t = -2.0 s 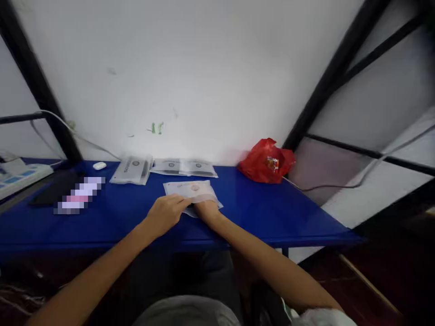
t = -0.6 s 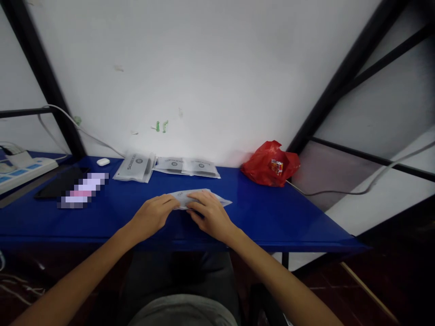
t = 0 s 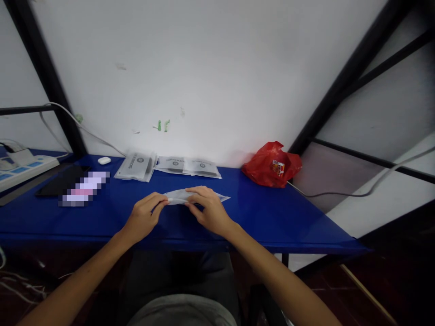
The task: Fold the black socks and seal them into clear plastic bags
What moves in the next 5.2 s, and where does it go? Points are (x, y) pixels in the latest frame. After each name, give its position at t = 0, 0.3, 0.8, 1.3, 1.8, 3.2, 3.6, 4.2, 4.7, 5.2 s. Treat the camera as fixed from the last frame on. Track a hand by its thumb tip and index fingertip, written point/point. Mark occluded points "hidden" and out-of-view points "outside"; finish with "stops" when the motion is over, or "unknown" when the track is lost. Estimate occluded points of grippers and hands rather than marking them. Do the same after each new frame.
left hand: (166, 201)/(170, 203) (172, 202)/(178, 205) (162, 199)/(166, 204) (171, 207)/(176, 202) (172, 202)/(176, 205) (160, 191)/(163, 188) (160, 191)/(162, 188) (160, 190)/(162, 188) (160, 190)/(162, 187) (164, 190)/(164, 192)
right hand: (186, 203)/(183, 203) (180, 205)/(175, 204) (192, 204)/(186, 205) (197, 204)/(191, 204) (196, 204)/(193, 205) (218, 197)/(217, 191) (218, 197)/(217, 191) (218, 197)/(217, 191) (218, 197)/(217, 192) (210, 197)/(209, 199)

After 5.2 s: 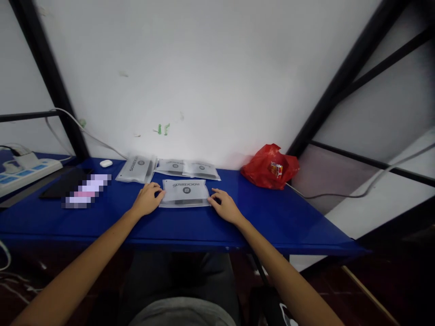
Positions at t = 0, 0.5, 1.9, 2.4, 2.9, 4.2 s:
frosted plastic bag with logo: (185, 193) (185, 192) (183, 164) (180, 164) stops
left hand: (165, 191)/(164, 194) (168, 193)/(159, 202) (184, 163)/(183, 158) (180, 178)/(177, 170) (173, 192)/(171, 186) (146, 179)/(140, 173)
right hand: (209, 198)/(209, 200) (208, 194)/(207, 199) (186, 165)/(187, 160) (201, 181)/(203, 173) (205, 196)/(206, 189) (206, 196)/(206, 190)

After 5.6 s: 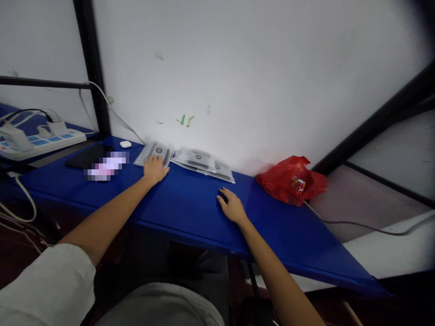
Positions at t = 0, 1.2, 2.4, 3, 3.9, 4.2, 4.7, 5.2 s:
frosted plastic bag with logo: (154, 154) (154, 154) (154, 155) (153, 177) (182, 198) (186, 197) (187, 192) (189, 188)
left hand: (169, 167)/(160, 159) (165, 171)/(164, 164) (159, 167)/(163, 169) (170, 182)/(171, 177) (189, 196)/(182, 186) (199, 201)/(202, 194) (192, 209)/(194, 208) (197, 207)/(197, 206)
right hand: (218, 196)/(218, 190) (218, 196)/(218, 190) (218, 196)/(217, 190) (218, 196)/(218, 190) (220, 194)/(218, 188) (214, 200)/(208, 200) (214, 214)/(208, 206) (213, 208)/(206, 208)

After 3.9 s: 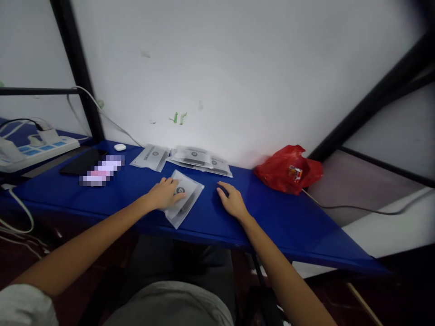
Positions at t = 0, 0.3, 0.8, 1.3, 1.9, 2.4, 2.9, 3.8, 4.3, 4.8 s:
frosted plastic bag with logo: (180, 197) (185, 195) (186, 190) (188, 186) (192, 184) (192, 185) (193, 186) (196, 194) (193, 195) (188, 198)
left hand: (186, 193)/(179, 184) (197, 198)/(199, 191) (190, 206)/(192, 206) (196, 204)/(196, 203) (192, 188)/(197, 191) (215, 198)/(212, 199) (191, 194)/(192, 195) (200, 191)/(202, 184) (197, 189)/(197, 184) (184, 178)/(183, 176)
right hand: (218, 189)/(216, 183) (211, 196)/(206, 196) (213, 210)/(206, 202) (211, 204)/(204, 204) (216, 193)/(214, 194) (217, 197)/(210, 199) (220, 198)/(215, 201) (224, 195)/(221, 192) (208, 202)/(209, 193) (200, 202)/(201, 190)

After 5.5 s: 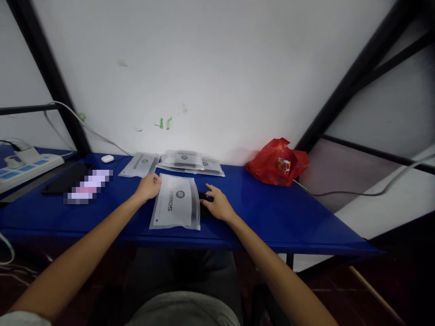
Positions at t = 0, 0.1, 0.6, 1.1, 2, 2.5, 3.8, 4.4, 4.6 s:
frosted plastic bag with logo: (176, 201) (171, 197) (141, 190) (136, 188) stops
left hand: (159, 183)/(162, 185) (152, 179)/(155, 181) (164, 188)/(159, 180) (183, 196)/(184, 186) (179, 194)/(181, 187) (179, 190)/(182, 183) (185, 176)/(186, 179) (187, 202)/(186, 199) (186, 200)/(189, 199)
right hand: (201, 201)/(201, 201) (206, 200)/(207, 201) (217, 196)/(218, 190) (226, 195)/(227, 189) (226, 196)/(227, 189) (227, 196)/(228, 190) (227, 197)/(227, 190) (203, 205)/(200, 199) (206, 205)/(203, 202)

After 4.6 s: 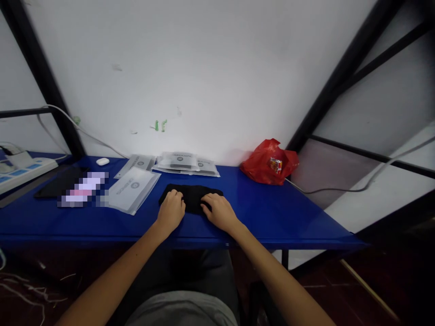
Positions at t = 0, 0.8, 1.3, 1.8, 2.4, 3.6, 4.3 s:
black fabric sock: (192, 198) (195, 193) (194, 195) (195, 198) (197, 185) (195, 192) (196, 194)
left hand: (182, 200)/(185, 200) (175, 190)/(174, 192) (171, 189)/(171, 187) (172, 190)/(170, 191) (175, 182)/(172, 184) (172, 189)/(172, 189) (171, 188)/(171, 189)
right hand: (202, 205)/(199, 202) (215, 194)/(212, 184) (215, 191)/(211, 187) (216, 192)/(215, 190) (218, 188)/(221, 187) (218, 201)/(219, 196) (218, 208)/(219, 205)

